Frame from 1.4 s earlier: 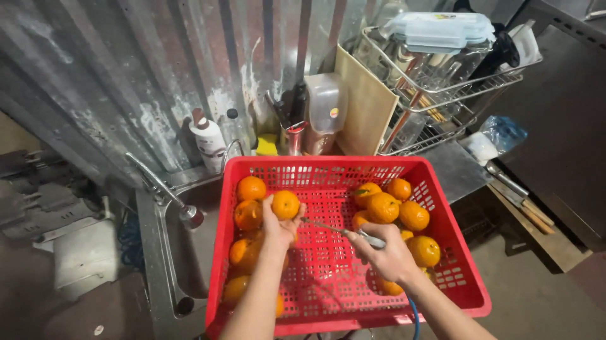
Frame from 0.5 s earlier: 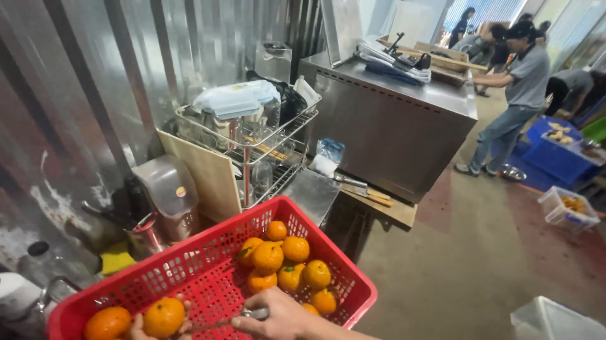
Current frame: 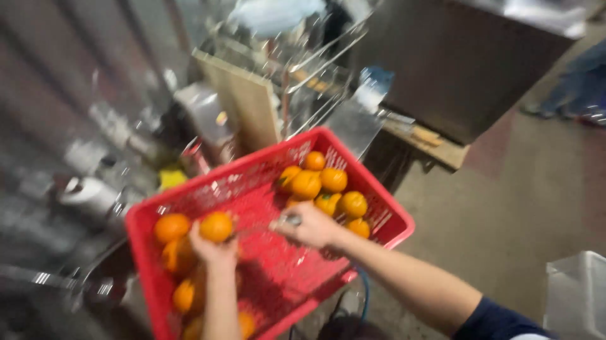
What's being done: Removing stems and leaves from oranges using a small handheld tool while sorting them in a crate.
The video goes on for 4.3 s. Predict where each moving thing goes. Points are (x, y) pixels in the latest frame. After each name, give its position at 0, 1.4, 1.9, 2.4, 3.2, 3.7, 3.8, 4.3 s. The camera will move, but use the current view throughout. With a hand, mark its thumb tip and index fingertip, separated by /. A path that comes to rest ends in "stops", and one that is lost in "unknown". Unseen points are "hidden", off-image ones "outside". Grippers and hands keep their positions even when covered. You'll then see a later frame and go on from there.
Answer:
metal air blow gun with blue hose: (288, 220) (305, 232) (354, 217) (366, 227) (318, 241) (303, 263) (300, 262) (297, 271)
small orange: (217, 227) (217, 224) (271, 218) (322, 230) (309, 235) stops
yellowish orange: hidden hidden (224, 256) (224, 256) (225, 234) (214, 244) stops
left hand: (197, 221)/(212, 218) (203, 213)/(222, 215) (268, 212)/(268, 215) (327, 244)/(325, 221) (240, 248)/(218, 225) (239, 243)/(203, 230) stops
right hand: (275, 222)/(284, 230) (291, 248)/(293, 249) (336, 223)/(336, 226) (350, 228)/(346, 227) (303, 240)/(312, 262) (288, 273)/(298, 280) (287, 271)/(296, 277) (280, 285)/(296, 285)

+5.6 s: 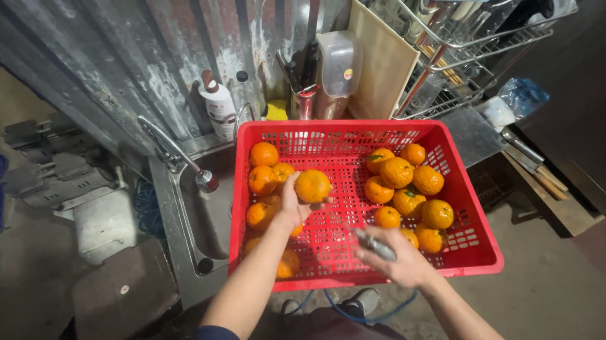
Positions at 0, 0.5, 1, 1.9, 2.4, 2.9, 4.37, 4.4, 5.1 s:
metal air blow gun with blue hose: (375, 246) (384, 243) (397, 251) (471, 251) (419, 212) (379, 203) (385, 211) (385, 211) (385, 236)
yellowish orange: (312, 186) (308, 179) (325, 188) (415, 219) hidden hidden hidden hidden (409, 222)
orange: (294, 229) (294, 229) (294, 229) (294, 229) (314, 202) (302, 174) (311, 173) (311, 173) (302, 173)
left hand: (299, 172)/(321, 180) (301, 172)/(315, 176) (327, 188)/(326, 174) (409, 234)/(400, 201) (315, 214)/(316, 194) (319, 187)/(297, 162) (322, 188)/(306, 159) (322, 188)/(306, 159) (284, 162)/(313, 173)
right hand: (355, 250)/(372, 256) (364, 254)/(371, 259) (377, 261)/(387, 263) (452, 252)/(445, 243) (410, 204)/(406, 231) (363, 201)/(372, 216) (369, 211)/(371, 222) (369, 210)/(372, 220) (369, 233)/(377, 241)

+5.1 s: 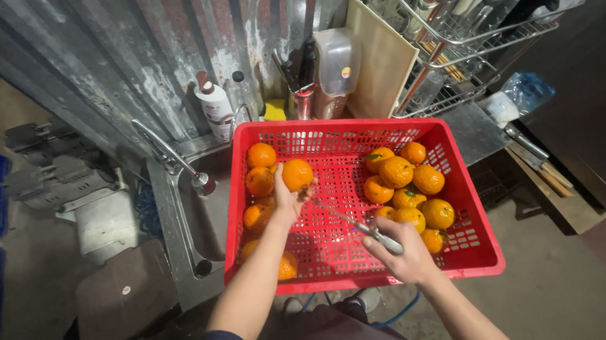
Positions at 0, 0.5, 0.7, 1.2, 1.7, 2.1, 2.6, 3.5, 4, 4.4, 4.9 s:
metal air blow gun with blue hose: (382, 239) (377, 241) (378, 236) (381, 241) (385, 238) (382, 250) (404, 264) (497, 245) (406, 264) (418, 263) (408, 252)
orange: (297, 175) (303, 180) (308, 181) (304, 181) (307, 186) (312, 182) (309, 180) (413, 194) stops
large orange: (286, 266) (286, 266) (286, 266) (286, 266) (286, 266) (286, 266) (286, 266) (286, 266) (282, 267) (311, 255) (308, 196)
left hand: (280, 163)/(310, 173) (287, 165)/(311, 178) (293, 167)/(309, 175) (289, 169)/(319, 179) (297, 171)/(322, 187) (297, 166)/(317, 178) (297, 175)/(313, 178) (369, 214)/(373, 192) (286, 279)/(293, 260) (313, 263)/(321, 245) (302, 187)/(299, 184)
right hand: (364, 237)/(374, 244) (359, 235)/(365, 244) (358, 230)/(372, 242) (365, 237)/(372, 247) (367, 234)/(374, 243) (361, 248)/(372, 256) (383, 260)/(394, 267) (483, 234)/(460, 243) (391, 262)/(388, 268) (404, 260)/(400, 268) (397, 246)/(396, 265)

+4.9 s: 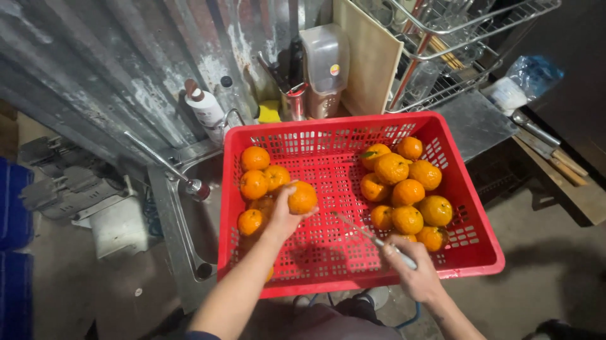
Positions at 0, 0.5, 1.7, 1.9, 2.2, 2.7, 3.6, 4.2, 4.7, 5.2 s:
metal air blow gun with blue hose: (396, 253) (380, 256) (392, 249) (392, 246) (388, 247) (386, 247) (381, 247) (378, 269) (409, 276) (441, 280)
large orange: (301, 197) (311, 190) (320, 189) (317, 187) (311, 181) (311, 179) (322, 188) (304, 188) (327, 188) (424, 147)
left hand: (294, 189)/(293, 185) (294, 182)/(306, 176) (338, 202)/(317, 175) (318, 182)/(315, 173) (290, 167)/(320, 178) (304, 174)/(304, 175) (336, 203)/(317, 170) (284, 175)/(309, 187) (316, 175)/(325, 177) (432, 159)/(421, 133)
right hand: (384, 247)/(385, 266) (365, 255)/(367, 257) (373, 256)/(382, 259) (373, 253)/(385, 260) (370, 255)/(374, 255) (366, 252)/(374, 255) (360, 254)/(375, 258) (355, 278)/(370, 280) (384, 276)/(396, 281) (428, 273)/(422, 258)

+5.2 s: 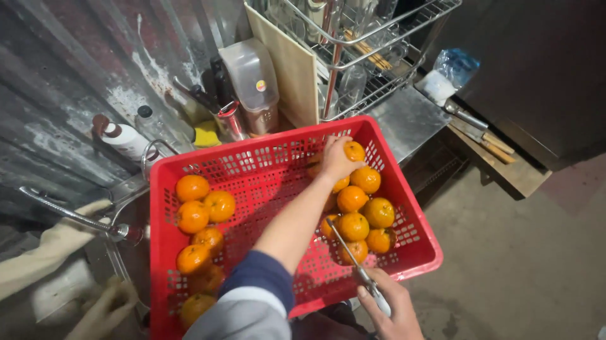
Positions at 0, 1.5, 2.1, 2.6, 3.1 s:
metal air blow gun with blue hose: (373, 291) (336, 285) (334, 282) (317, 279) (306, 261)
large orange: (352, 153) (340, 155) stops
orange: (194, 260) (251, 220) (258, 218) (250, 220) (237, 214)
left hand: (363, 162)/(350, 138) (232, 210)/(243, 211) (251, 215)/(250, 205) (240, 214)/(245, 205) (218, 210)/(233, 205)
right hand: (359, 287)/(355, 270) (320, 283)/(331, 293) (315, 284)/(328, 288) (299, 285)/(312, 289) (288, 270)/(300, 279)

